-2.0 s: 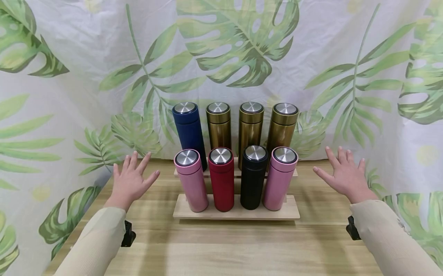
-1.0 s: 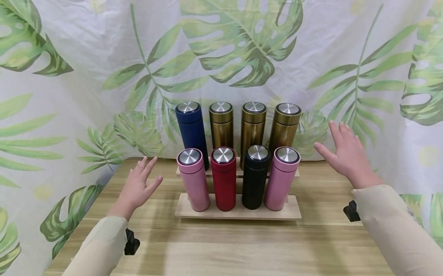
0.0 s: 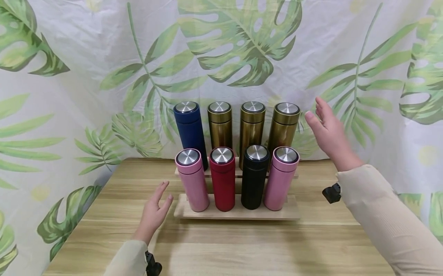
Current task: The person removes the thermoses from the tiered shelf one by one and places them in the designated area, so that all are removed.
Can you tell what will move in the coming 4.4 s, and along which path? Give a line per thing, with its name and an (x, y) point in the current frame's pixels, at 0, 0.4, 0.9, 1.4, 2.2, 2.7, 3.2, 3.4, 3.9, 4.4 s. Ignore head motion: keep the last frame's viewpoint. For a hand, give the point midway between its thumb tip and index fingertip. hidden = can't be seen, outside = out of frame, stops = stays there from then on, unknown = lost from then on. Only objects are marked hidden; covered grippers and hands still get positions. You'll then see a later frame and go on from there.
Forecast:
gold thermos: (283, 130) (283, 130) (283, 130) (282, 132) (282, 130) (289, 126) (307, 122) (316, 123) (330, 132) (329, 141)
left hand: (163, 188) (169, 195) (174, 200) (178, 203) stops
right hand: (301, 104) (294, 103) (287, 107) (278, 111) (279, 110) (289, 101) (309, 95) (317, 95) (331, 102) (328, 114)

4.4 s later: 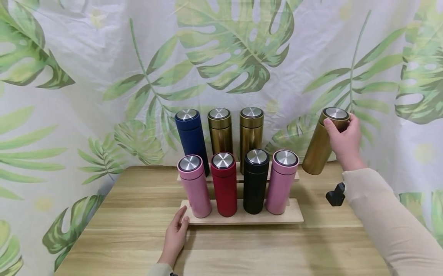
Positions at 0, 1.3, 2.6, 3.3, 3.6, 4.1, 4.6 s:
gold thermos: (324, 142) (313, 163) (312, 159) stops
right hand: (325, 117) (312, 144) (318, 117) (283, 104) (267, 106) (247, 115) (246, 117)

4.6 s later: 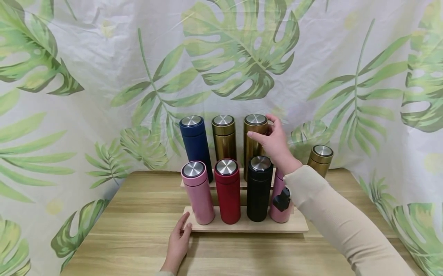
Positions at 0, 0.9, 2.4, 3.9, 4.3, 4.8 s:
gold thermos: (255, 143) (262, 136) (305, 130) (351, 156) (351, 164) (345, 172)
right hand: (249, 123) (258, 115) (309, 103) (353, 129) (352, 139) (346, 151)

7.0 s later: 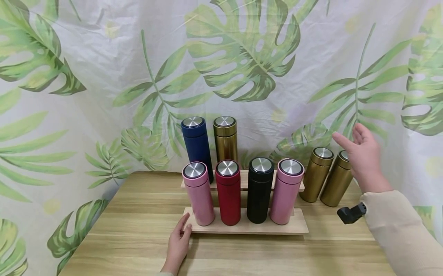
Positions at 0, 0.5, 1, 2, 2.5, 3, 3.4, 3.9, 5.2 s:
gold thermos: (226, 145) (226, 145) (226, 145) (226, 145) (226, 145) (227, 145) (232, 142) (246, 136) (311, 139)
right hand: (335, 126) (307, 118) (269, 113) (226, 121) (219, 122) (219, 123) (225, 119) (240, 110) (310, 106)

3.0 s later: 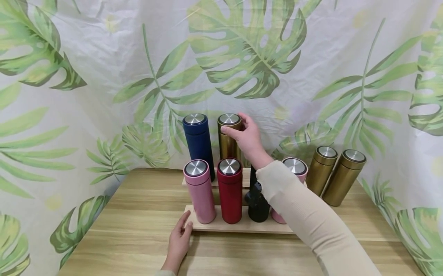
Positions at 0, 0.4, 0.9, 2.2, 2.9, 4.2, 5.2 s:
gold thermos: (229, 143) (234, 140) (249, 134) (315, 139) (348, 156) (361, 192) (353, 197)
right hand: (222, 120) (228, 116) (244, 108) (315, 105) (353, 119) (367, 164) (355, 173)

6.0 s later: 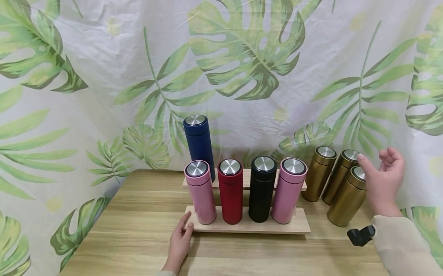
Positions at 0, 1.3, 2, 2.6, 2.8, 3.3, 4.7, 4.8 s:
navy blue thermos: (199, 144) (199, 144) (199, 144) (199, 144) (199, 144) (199, 144) (219, 134) (224, 131)
right hand: (362, 151) (282, 111) (233, 115) (205, 122) (200, 123) (193, 123) (216, 109) (222, 107)

